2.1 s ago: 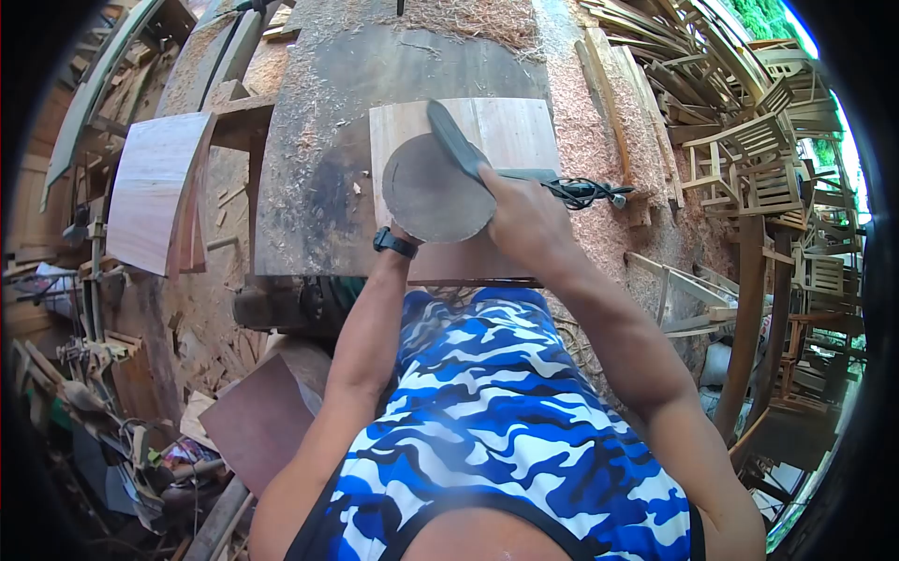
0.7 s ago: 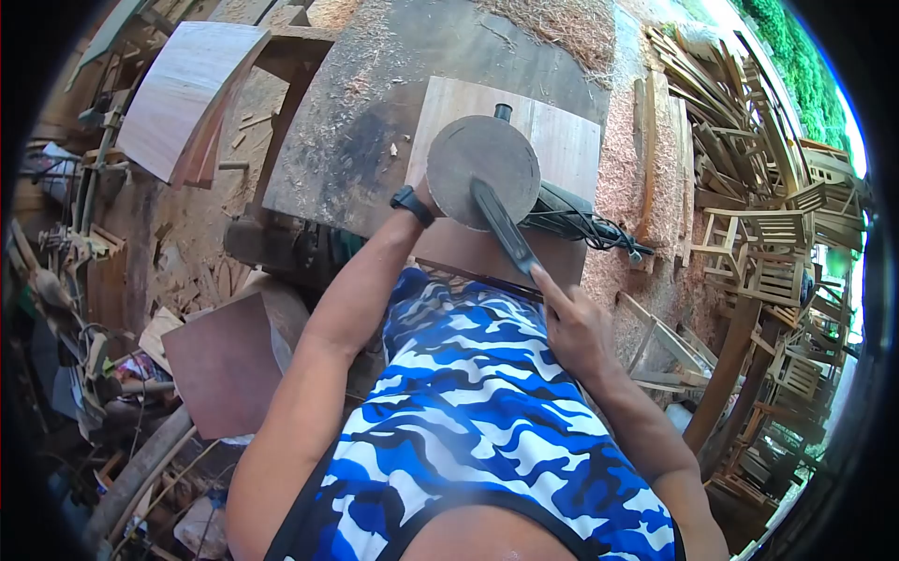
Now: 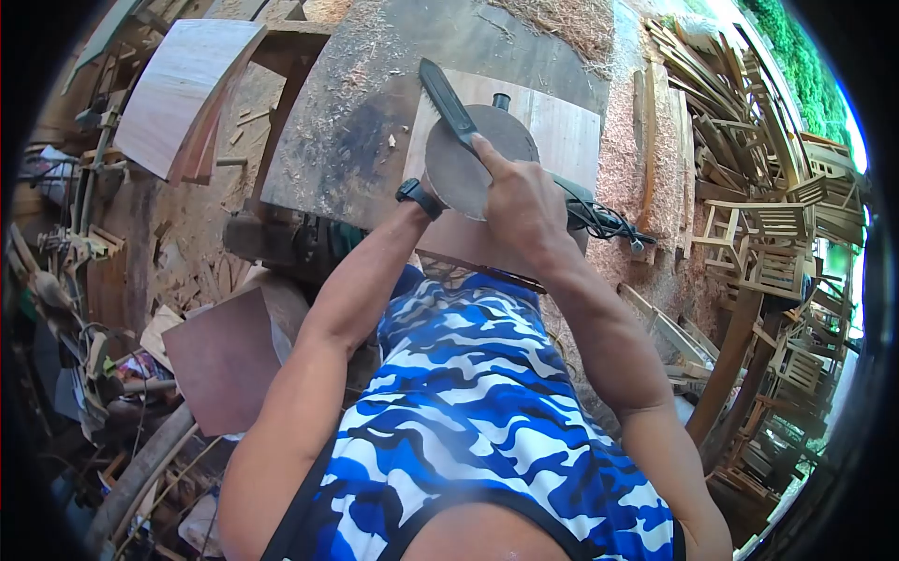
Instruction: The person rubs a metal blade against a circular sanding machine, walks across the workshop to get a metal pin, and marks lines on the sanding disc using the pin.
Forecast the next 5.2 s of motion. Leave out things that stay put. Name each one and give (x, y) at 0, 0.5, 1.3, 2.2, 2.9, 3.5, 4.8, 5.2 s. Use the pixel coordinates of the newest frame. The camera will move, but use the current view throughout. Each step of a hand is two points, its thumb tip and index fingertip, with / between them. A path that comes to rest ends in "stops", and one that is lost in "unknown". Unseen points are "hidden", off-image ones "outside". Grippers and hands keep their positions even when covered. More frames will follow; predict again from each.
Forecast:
black wire brush: (457, 115) (440, 137) (425, 152) (533, 138) (554, 187) (561, 180) (628, 130) (425, 167)
right hand: (502, 193)/(477, 141) (498, 208)/(470, 157) (492, 213)/(456, 168) (560, 209)/(552, 164) (594, 238)/(576, 204) (605, 214)/(586, 191) (623, 178)/(635, 142) (492, 201)/(460, 166)

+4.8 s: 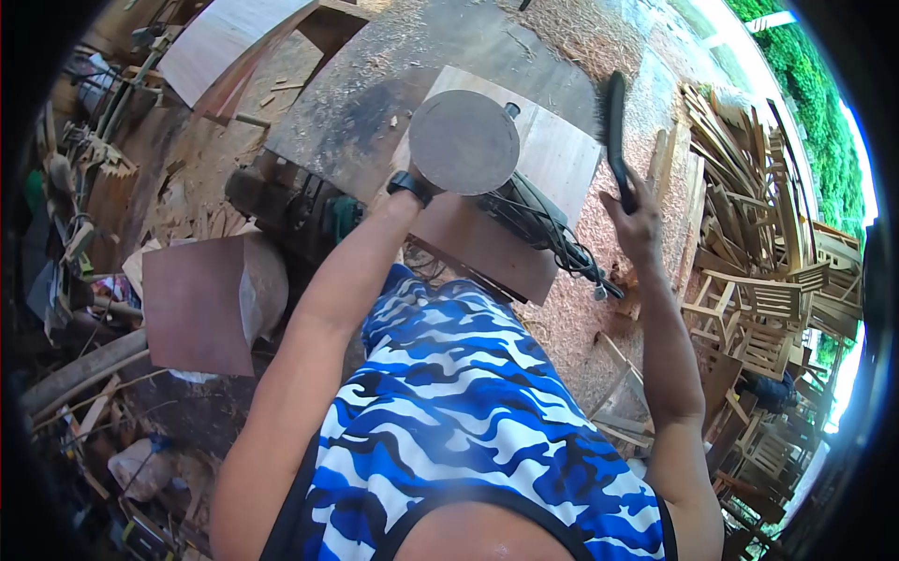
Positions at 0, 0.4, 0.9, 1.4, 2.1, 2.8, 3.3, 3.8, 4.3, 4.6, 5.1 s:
black wire brush: (615, 143) (403, 128) (541, 170) (583, 175) (450, 163) (499, 100) (469, 89) (444, 84) (471, 82) (470, 177) (432, 167)
corded sander with round sanding disc: (482, 154) (487, 140) (482, 157) (483, 158) (483, 155) (481, 163) (472, 156) (456, 150) (468, 157) (494, 160) (488, 161)
left hand: (475, 158)/(463, 118) (470, 150)/(452, 109) (462, 142)/(459, 110) (464, 142)/(465, 113) (464, 147)/(470, 121) (464, 144)/(474, 124) (477, 148)/(480, 118) (479, 141)/(484, 109) (474, 150)/(478, 124) stops
right hand: (603, 189)/(621, 157) (459, 174)/(436, 135) (570, 233)/(554, 194) (601, 228)/(586, 194) (521, 202)/(489, 171) (525, 137)/(517, 114) (498, 132)/(494, 114) (468, 129)/(464, 114) (486, 124)/(487, 109) (484, 210)/(485, 188) (455, 203)/(455, 179)

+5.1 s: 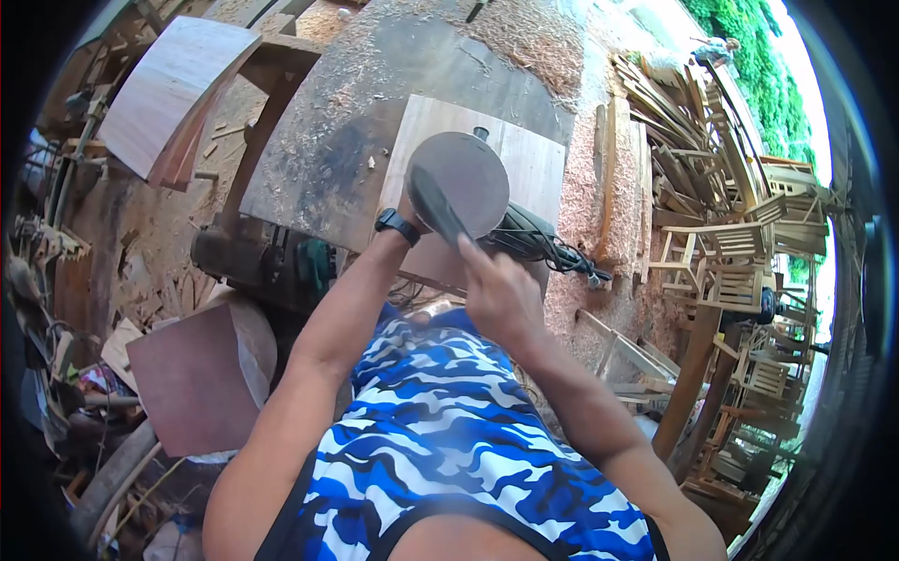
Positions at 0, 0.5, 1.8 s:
black wire brush: (444, 217) (449, 233) (480, 251)
right hand: (475, 250)/(467, 225) (481, 267)/(468, 238) (518, 288)/(502, 261)

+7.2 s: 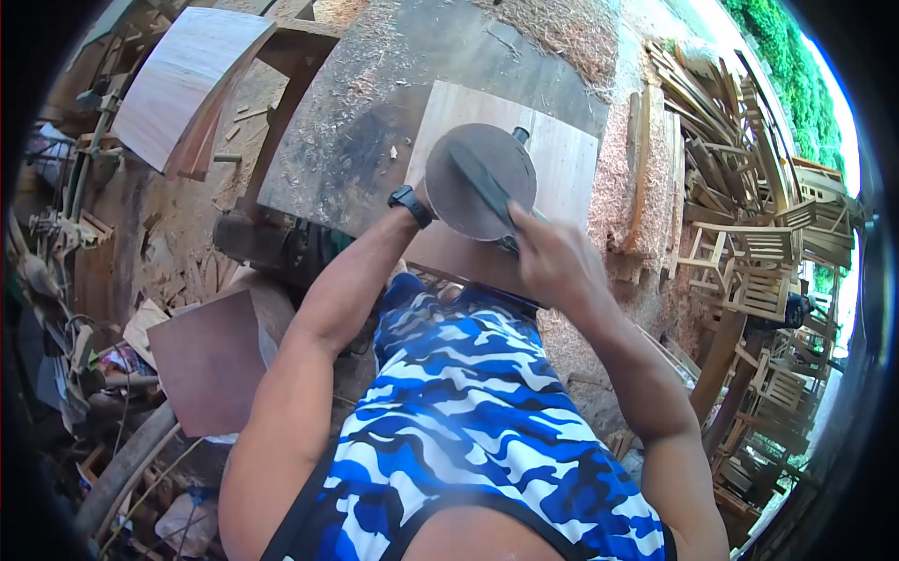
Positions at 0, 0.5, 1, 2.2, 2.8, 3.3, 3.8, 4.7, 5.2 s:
black wire brush: (487, 187) (490, 210) (561, 263) (523, 118) (562, 175) (561, 182) stops
corded sander with round sanding disc: hidden hidden (505, 192) (493, 190) (477, 187) (457, 186) (439, 183) stops
right hand: (529, 231)/(517, 206) (524, 253)/(515, 225) (576, 310)/(578, 283) (541, 150)/(537, 147) (572, 204)/(569, 196) (567, 218)/(577, 201) (568, 230)/(578, 216) stops

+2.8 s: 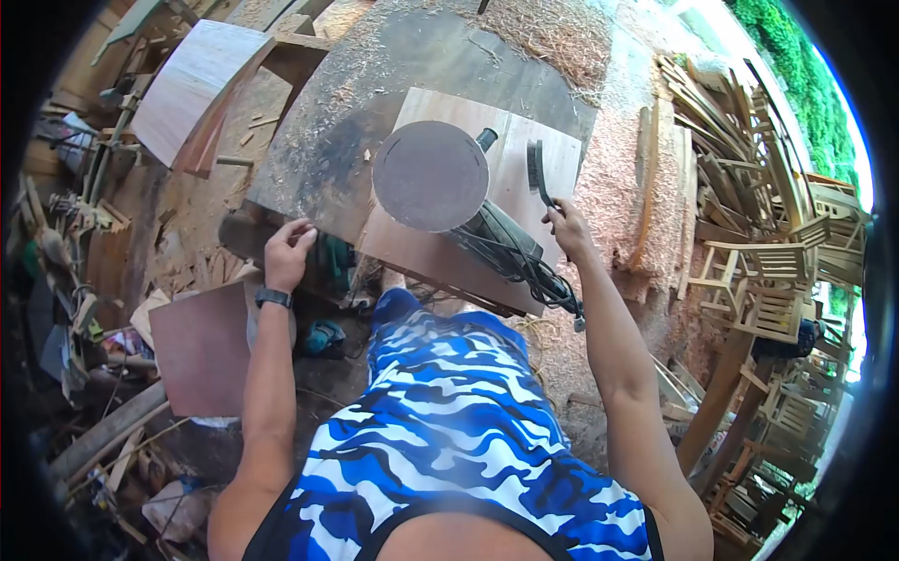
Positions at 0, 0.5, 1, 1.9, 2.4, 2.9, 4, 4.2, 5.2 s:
black wire brush: (538, 177) (546, 188) stops
corded sander with round sanding disc: (451, 189) (432, 189) (419, 187) (426, 185) (428, 185) (421, 187) (430, 186) stops
left hand: (313, 227)/(309, 218) (464, 135)/(464, 128) (462, 135)/(461, 132) (471, 127)/(465, 123) (459, 130)/(459, 123) (465, 137)/(460, 133) (461, 134)/(454, 129) (463, 127)/(454, 122) (460, 133)/(455, 130)
right hand: (548, 206)/(548, 199) (543, 221)/(557, 204) (544, 233)/(558, 220) stops

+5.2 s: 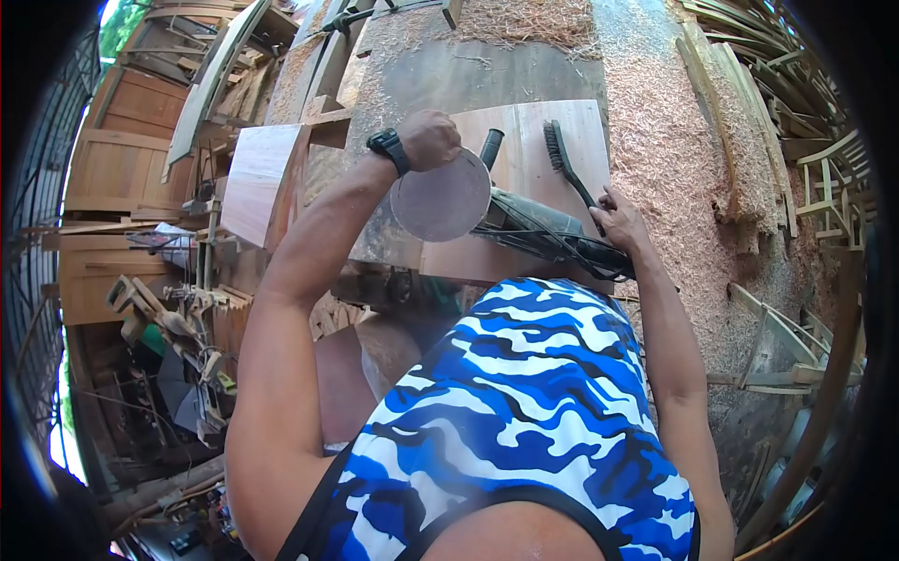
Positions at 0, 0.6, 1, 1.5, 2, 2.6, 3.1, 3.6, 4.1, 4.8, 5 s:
black wire brush: (565, 164) (564, 164) (563, 163) (564, 164) (563, 176) (570, 191) hidden hidden hidden hidden hidden
corded sander with round sanding disc: (462, 202) (462, 201) (463, 202) (463, 200) (452, 212) (449, 247) (449, 247) hidden hidden hidden hidden
left hand: (451, 147)/(447, 146) (449, 144)/(453, 142) (453, 147)/(445, 147) (430, 118)/(430, 116) (420, 151)/(418, 145) (482, 403)/(483, 402) (562, 475)/(565, 475) (559, 519)/(565, 514) (572, 550)/(577, 544) (557, 548)/(562, 542) outside/(560, 560)
right hand: (591, 205)/(604, 184) (591, 206)/(605, 184) (590, 206)/(605, 184) (591, 206)/(604, 184) (595, 207)/(604, 184) (528, 150)/(516, 122) (477, 387)/(449, 371) outside/(416, 548) outside outside outside

